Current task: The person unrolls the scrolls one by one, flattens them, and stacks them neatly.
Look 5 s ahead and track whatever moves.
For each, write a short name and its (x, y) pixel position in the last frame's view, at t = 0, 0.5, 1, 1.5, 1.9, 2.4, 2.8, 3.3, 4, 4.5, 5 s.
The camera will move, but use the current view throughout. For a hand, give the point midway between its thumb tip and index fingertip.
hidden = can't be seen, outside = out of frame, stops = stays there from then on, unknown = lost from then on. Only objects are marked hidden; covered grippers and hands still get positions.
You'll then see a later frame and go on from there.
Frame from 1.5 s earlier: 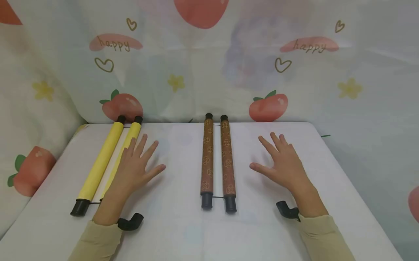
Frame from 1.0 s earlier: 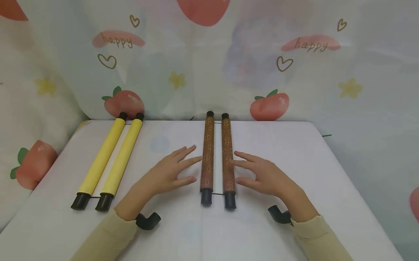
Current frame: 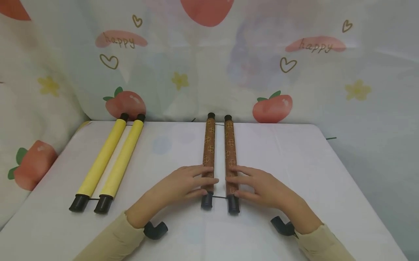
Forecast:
left hand: (219, 187) (217, 187) (214, 184) (213, 184) (213, 184) (212, 184) (209, 184) (208, 184) (207, 184) stops
right hand: (238, 188) (240, 188) (242, 188) (243, 189) (241, 188) (242, 188) (244, 188) (245, 188) (247, 188) stops

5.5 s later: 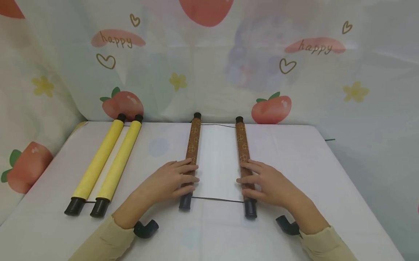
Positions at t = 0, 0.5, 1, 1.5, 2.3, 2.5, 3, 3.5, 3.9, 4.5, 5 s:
left hand: (202, 185) (202, 183) (200, 183) (198, 183) (196, 181) (196, 180) (193, 182) (191, 181) stops
right hand: (248, 188) (249, 186) (251, 185) (254, 184) (255, 185) (257, 185) (258, 185) (261, 184) (262, 186) (265, 186) (267, 186)

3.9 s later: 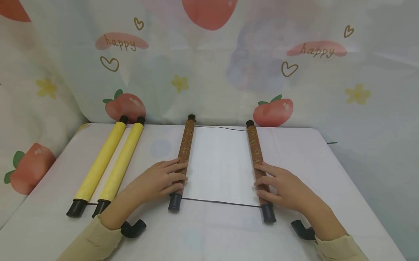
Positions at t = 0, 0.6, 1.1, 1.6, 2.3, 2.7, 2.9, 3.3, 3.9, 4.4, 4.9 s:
left hand: (192, 183) (191, 184) (190, 183) (188, 182) (186, 181) (185, 181) (185, 181) (184, 180) (183, 179) (180, 178) (179, 178)
right hand: (264, 189) (267, 189) (269, 189) (270, 188) (272, 186) (273, 187) (274, 187) (274, 185) (275, 186) stops

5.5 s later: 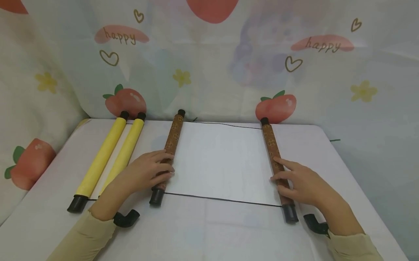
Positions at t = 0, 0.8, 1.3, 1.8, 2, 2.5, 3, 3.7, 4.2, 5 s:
left hand: (179, 174) (177, 173) (175, 173) (173, 173) (172, 173) (170, 173) (170, 173) (165, 173) (163, 171) (157, 170)
right hand: (283, 185) (286, 184) (288, 184) (289, 189) (289, 187) (292, 187) (295, 186) stops

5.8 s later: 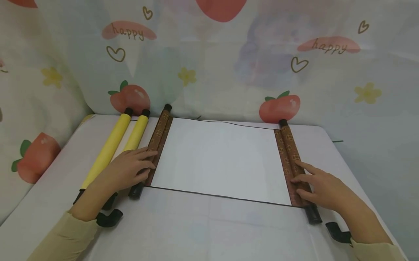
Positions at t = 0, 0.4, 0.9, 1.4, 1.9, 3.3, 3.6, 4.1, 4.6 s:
left hand: (159, 168) (156, 168) (154, 168) (156, 170) (155, 172) (151, 173) (134, 167) (113, 157) (114, 157)
right hand: (301, 187) (302, 187) (304, 187) (305, 183) (306, 183) (267, 176) (226, 168) (176, 157) (146, 153)

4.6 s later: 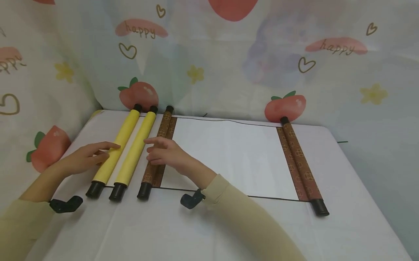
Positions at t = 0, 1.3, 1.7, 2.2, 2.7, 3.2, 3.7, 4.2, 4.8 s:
yellow scroll: (128, 148) (128, 140) (154, 135) (185, 135) (211, 139) (226, 139) (228, 140) (229, 142) (228, 145)
left hand: (124, 151) (132, 148) (162, 145) (193, 143) (218, 146) (233, 146) (234, 146) (230, 150) (229, 150)
right hand: (155, 148) (132, 144) (162, 142) (194, 141) (220, 146) (236, 146) (239, 147) (241, 144) (242, 144)

